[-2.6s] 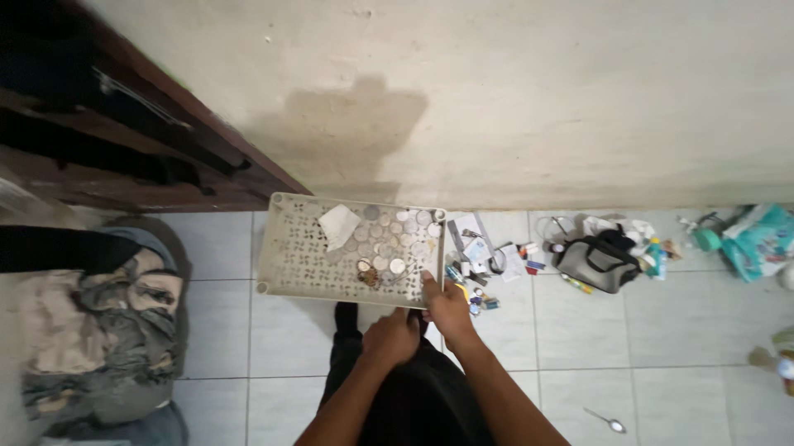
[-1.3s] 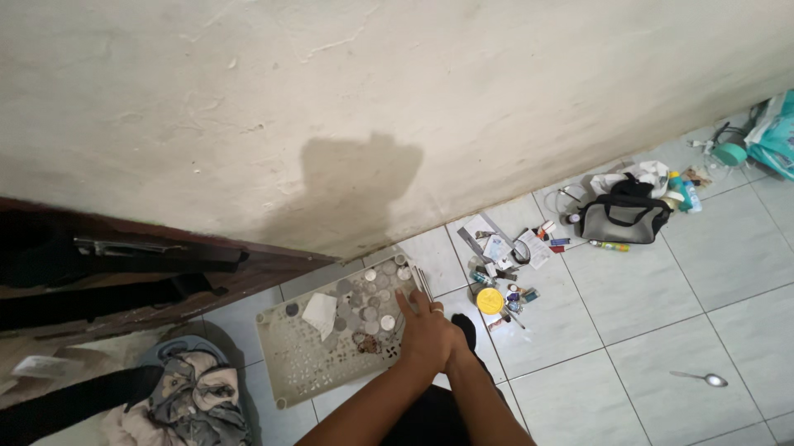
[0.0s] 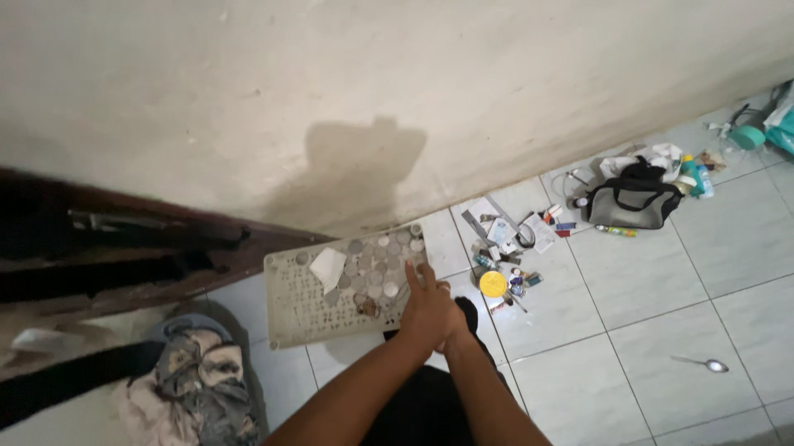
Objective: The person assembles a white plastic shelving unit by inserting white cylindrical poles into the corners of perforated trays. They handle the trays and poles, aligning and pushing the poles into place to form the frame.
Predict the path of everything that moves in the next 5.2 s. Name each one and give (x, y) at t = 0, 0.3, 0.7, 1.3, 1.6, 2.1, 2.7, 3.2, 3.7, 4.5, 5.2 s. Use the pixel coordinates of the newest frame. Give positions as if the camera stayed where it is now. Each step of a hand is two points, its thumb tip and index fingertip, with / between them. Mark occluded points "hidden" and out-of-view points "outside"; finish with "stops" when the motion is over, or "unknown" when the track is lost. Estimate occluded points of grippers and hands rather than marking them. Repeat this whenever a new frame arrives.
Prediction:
white perforated tray with coins: (349, 286) (348, 285) (351, 288) (352, 291) (347, 292) (350, 298) (352, 293) (358, 295) (361, 293) (366, 300) (366, 304)
left hand: (440, 318)/(437, 301) (440, 328)/(436, 306) (442, 312)/(436, 306) (436, 303)/(429, 283) (413, 237)/(400, 225) (436, 241)/(414, 241) (431, 231)/(418, 231) (431, 227)/(422, 228) (433, 235)/(424, 234) stops
right hand: (417, 319)/(416, 306) (413, 326)/(413, 321) (447, 285)/(444, 282) (432, 265)/(434, 237) (428, 262)/(428, 240) (433, 257)/(429, 248) (432, 237)/(411, 249) (427, 229)/(414, 231) (433, 224)/(415, 234) (437, 229)/(423, 237) (437, 230)/(423, 237)

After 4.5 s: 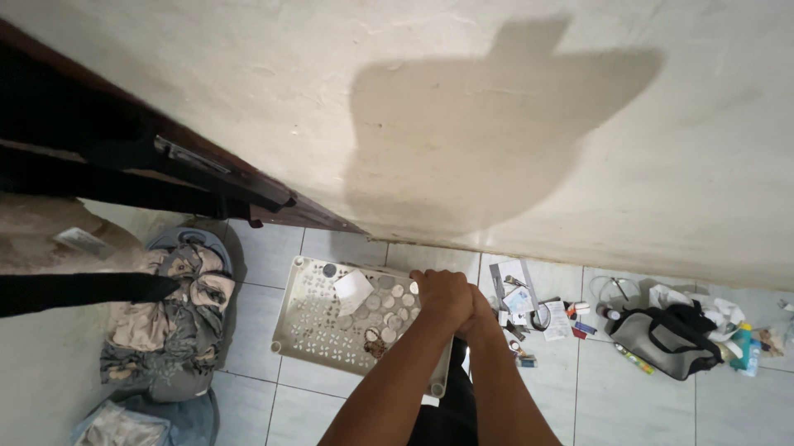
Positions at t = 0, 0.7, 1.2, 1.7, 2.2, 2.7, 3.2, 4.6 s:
white plastic rack base with lower trays: hidden hidden hidden (365, 265) (372, 264) (377, 266) (393, 265) hidden
left hand: (462, 297)/(455, 296) (461, 300)/(451, 293) (461, 300)/(451, 293) (462, 303)/(452, 297) (460, 313)/(453, 300) (466, 306)/(450, 296) (464, 302)/(459, 294) (446, 310)/(461, 293)
right hand: (462, 282)/(444, 283) (461, 284)/(445, 284) (464, 284)/(444, 282) (455, 283)/(442, 284) (460, 282)/(442, 287) (483, 291)/(475, 279) (435, 296)/(437, 294) (408, 290)/(431, 300)

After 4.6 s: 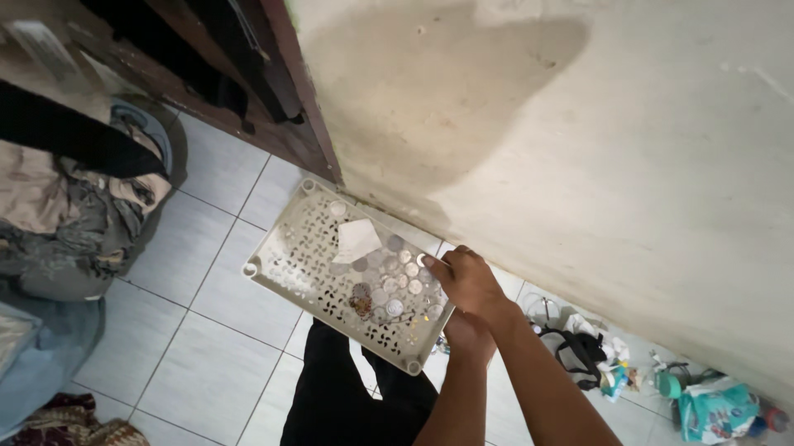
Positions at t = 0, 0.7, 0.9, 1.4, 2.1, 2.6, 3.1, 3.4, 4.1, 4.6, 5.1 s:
white perforated tray with coins: (355, 274) (345, 265) (345, 262) (354, 262) (358, 265) (375, 259) (377, 249) (361, 257) (355, 259) (357, 257) (361, 260)
white plastic pole: hidden hidden hidden hidden hidden hidden hidden hidden (436, 270) (456, 265) (453, 256)
white plastic rack base with lower trays: hidden hidden hidden hidden hidden hidden hidden hidden (426, 262) (446, 276) (459, 286)
left hand: (446, 290)/(463, 277) (449, 280)/(460, 277) (447, 279)/(460, 273) (447, 277)/(458, 266) (500, 405)/(492, 389) (393, 316)/(390, 297) (405, 255)/(402, 230) (440, 277)/(457, 251) (472, 295)/(434, 276) (465, 271)/(433, 272) (464, 261)/(438, 246)
right hand: (428, 261)/(445, 276) (434, 265)/(446, 272) (436, 269)/(447, 274) (440, 271)/(447, 274) (448, 267)/(456, 285) (479, 261)/(457, 270) (478, 264)/(459, 267) (482, 264)/(447, 267) (433, 279)/(408, 271) (435, 253)/(417, 242) (447, 258)/(413, 259)

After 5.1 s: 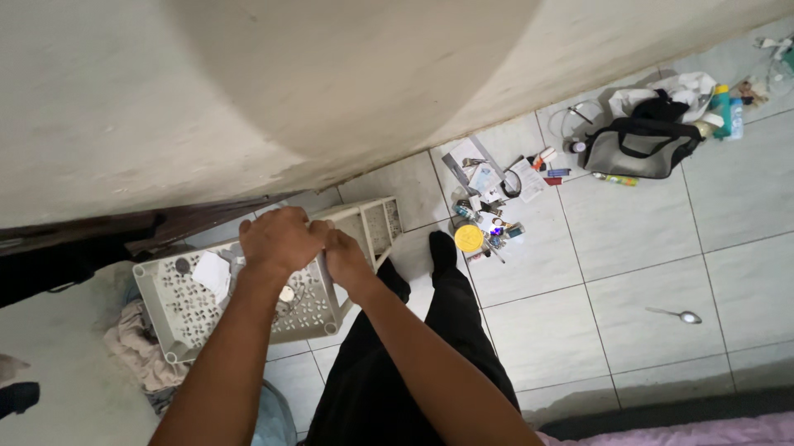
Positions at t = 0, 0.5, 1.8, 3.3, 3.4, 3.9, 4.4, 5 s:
white perforated tray with coins: (236, 297) (240, 290) (248, 283) (256, 285) (265, 283) (279, 286) (282, 305) (288, 273)
white plastic pole: (341, 216) (344, 216) hidden hidden hidden hidden hidden (240, 218)
white plastic rack base with lower trays: (360, 238) (361, 240) hidden hidden hidden hidden hidden (273, 226)
left hand: (323, 224)/(305, 227) (328, 224)/(305, 217) (167, 260)/(138, 237) (185, 271)/(187, 243) (184, 269)/(191, 242) (211, 268)/(216, 246) (207, 274)/(215, 258) (233, 279)/(232, 268)
right hand: (328, 226)/(313, 246) (332, 235)/(317, 248) (320, 252)/(325, 236) (155, 270)/(166, 246) (160, 267)/(171, 246) (153, 277)/(181, 263) (172, 274)/(202, 266) (167, 285)/(189, 278)

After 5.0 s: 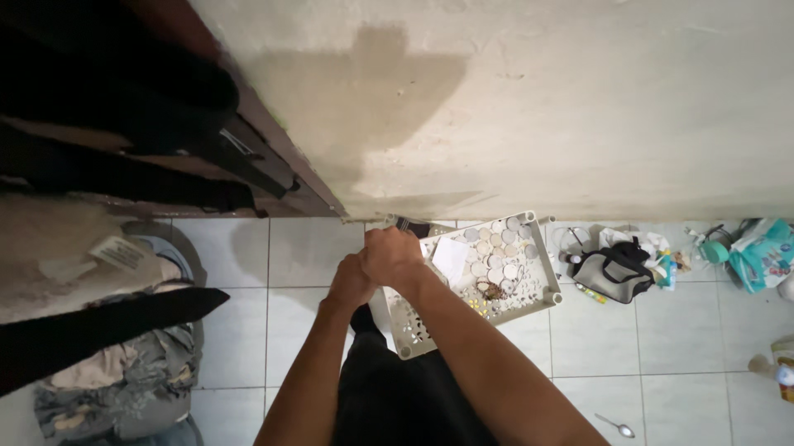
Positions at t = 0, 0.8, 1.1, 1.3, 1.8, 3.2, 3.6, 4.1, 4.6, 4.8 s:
white perforated tray with coins: (468, 280) (466, 283) (462, 283) (461, 285) (462, 288) (461, 306) (462, 302) (466, 270) (465, 263) (470, 261)
white plastic pole: hidden (356, 241) (335, 234) (330, 240) hidden (512, 167) stops
white plastic pole: (543, 221) (543, 221) (543, 221) (543, 221) (543, 221) (552, 245) (551, 239) (544, 197) (539, 188) (538, 194)
left hand: (383, 270)/(375, 260) (383, 255)/(373, 241) (351, 234)/(356, 237) (347, 238)/(353, 242) (387, 260)/(384, 254) (384, 323)/(392, 297) (382, 326)/(388, 297) (388, 309)/(394, 281) (387, 299)/(389, 273) (387, 297)/(389, 267)
right hand: (366, 253)/(376, 253) (364, 248)/(369, 237) (368, 250)/(366, 226) (369, 251)/(365, 227) (362, 256)/(365, 230) (550, 239)/(559, 233) (541, 235)/(538, 239) (536, 194)/(533, 197) (544, 194)/(537, 198) (545, 211)/(533, 222)

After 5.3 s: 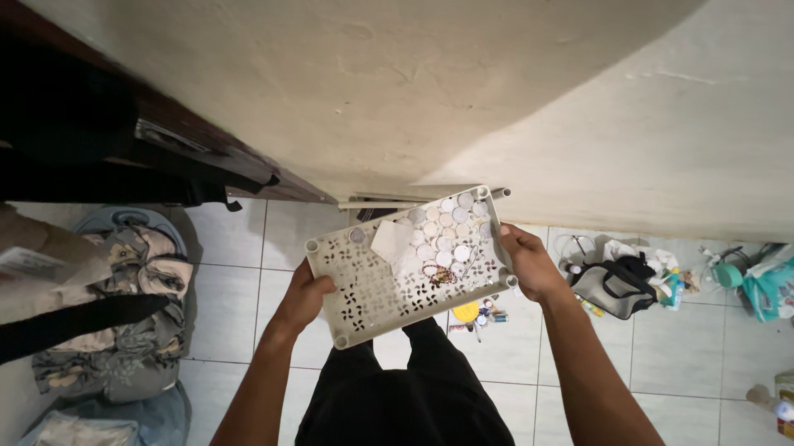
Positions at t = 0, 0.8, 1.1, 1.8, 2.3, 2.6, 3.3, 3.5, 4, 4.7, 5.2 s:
white perforated tray with coins: (411, 264) (428, 259) (412, 258) (407, 257) (403, 261) (403, 263) (410, 265) (406, 266) (409, 261) (404, 265) (398, 273)
left hand: (331, 285)/(339, 253) (372, 263)/(353, 223) (514, 292)/(532, 265) (503, 286)/(500, 276) (505, 278)/(494, 278) (503, 278)/(494, 278) (502, 283)/(498, 270) (502, 287)/(508, 268) (505, 287)/(500, 280) (328, 245)/(302, 208) (315, 236)/(296, 194)
right hand: (502, 228)/(488, 229) (542, 256)/(523, 249) (490, 283)/(483, 268) (485, 260)/(483, 248) (484, 259)/(474, 251) (485, 259)/(473, 253) (506, 277)/(481, 290) (538, 241)/(521, 243) (485, 227)/(479, 214) (488, 233)/(480, 220) (506, 250)/(500, 235)

